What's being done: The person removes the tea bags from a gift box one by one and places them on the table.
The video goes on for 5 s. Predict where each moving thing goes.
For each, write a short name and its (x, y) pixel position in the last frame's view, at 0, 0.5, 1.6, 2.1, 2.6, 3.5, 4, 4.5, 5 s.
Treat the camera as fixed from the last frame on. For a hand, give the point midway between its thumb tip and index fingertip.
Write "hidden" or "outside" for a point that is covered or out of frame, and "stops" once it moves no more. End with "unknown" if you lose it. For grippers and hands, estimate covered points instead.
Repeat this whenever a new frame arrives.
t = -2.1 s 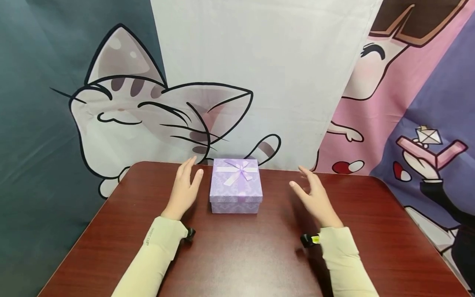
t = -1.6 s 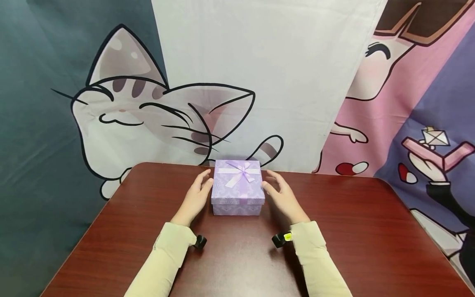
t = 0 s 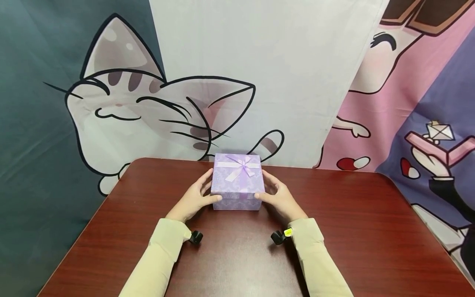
purple gift box lid with bow: (237, 175) (238, 174) (236, 161) (216, 158) (191, 164) (178, 181) (181, 186) stops
left hand: (216, 182) (216, 179) (211, 167) (184, 156) (161, 159) (150, 174) (155, 179) stops
right hand: (258, 182) (258, 181) (261, 169) (239, 174) (211, 178) (193, 190) (197, 194) (197, 195) (191, 198)

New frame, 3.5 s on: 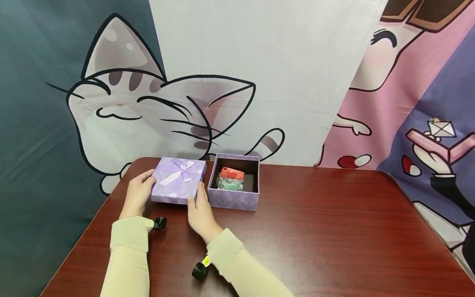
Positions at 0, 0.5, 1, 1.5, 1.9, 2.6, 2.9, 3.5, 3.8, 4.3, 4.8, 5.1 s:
left hand: (151, 174) (156, 179) (157, 180) (157, 178) (162, 168) (200, 167) (211, 174) (215, 181) stops
right hand: (194, 189) (198, 193) (198, 193) (192, 197) (198, 193) (241, 172) (243, 173) (238, 181) (240, 184) (243, 184) (235, 177) (240, 172)

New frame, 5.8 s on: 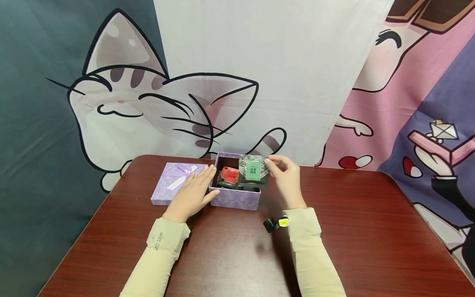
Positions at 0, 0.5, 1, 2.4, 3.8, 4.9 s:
green tea bag: (253, 170) (274, 169) (278, 176) (272, 183) hidden (273, 183)
right hand: (266, 159) (287, 156) (289, 166) (285, 173) (246, 161) (236, 176)

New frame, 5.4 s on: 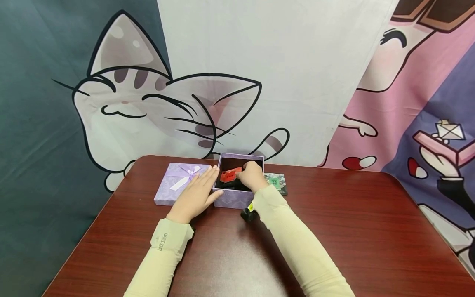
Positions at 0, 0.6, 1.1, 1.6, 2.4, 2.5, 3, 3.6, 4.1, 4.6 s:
red tea bag: (232, 177) (231, 174) (231, 171) (237, 166) (267, 164) (273, 163) (295, 169) (299, 179) (298, 183) (297, 183)
right hand: (240, 171) (239, 172) (237, 170) (246, 165) (280, 163) (286, 163) (307, 166) (312, 176) (311, 181) (312, 182)

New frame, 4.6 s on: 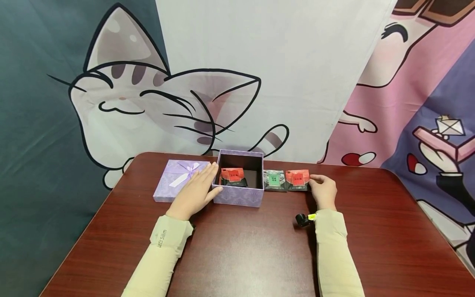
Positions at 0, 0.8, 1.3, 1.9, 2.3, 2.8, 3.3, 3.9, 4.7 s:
right hand: (311, 178) (298, 167) (273, 165) (246, 163) (240, 163) (238, 165) (238, 175) (239, 169) (234, 170)

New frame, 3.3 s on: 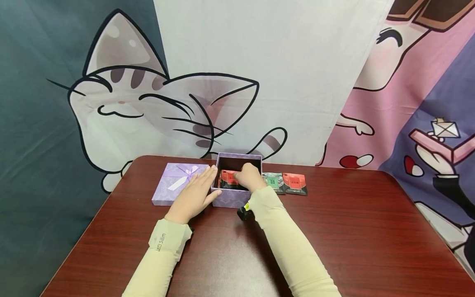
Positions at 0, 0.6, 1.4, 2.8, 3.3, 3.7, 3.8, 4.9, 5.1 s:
red tea bag: (230, 179) (229, 178) (229, 176) (232, 162) (236, 159) (258, 158) (263, 158) (309, 167) (317, 171)
right hand: (237, 177) (238, 171) (233, 173) (239, 158) (245, 155) (270, 156) (276, 156) (322, 163) (330, 168)

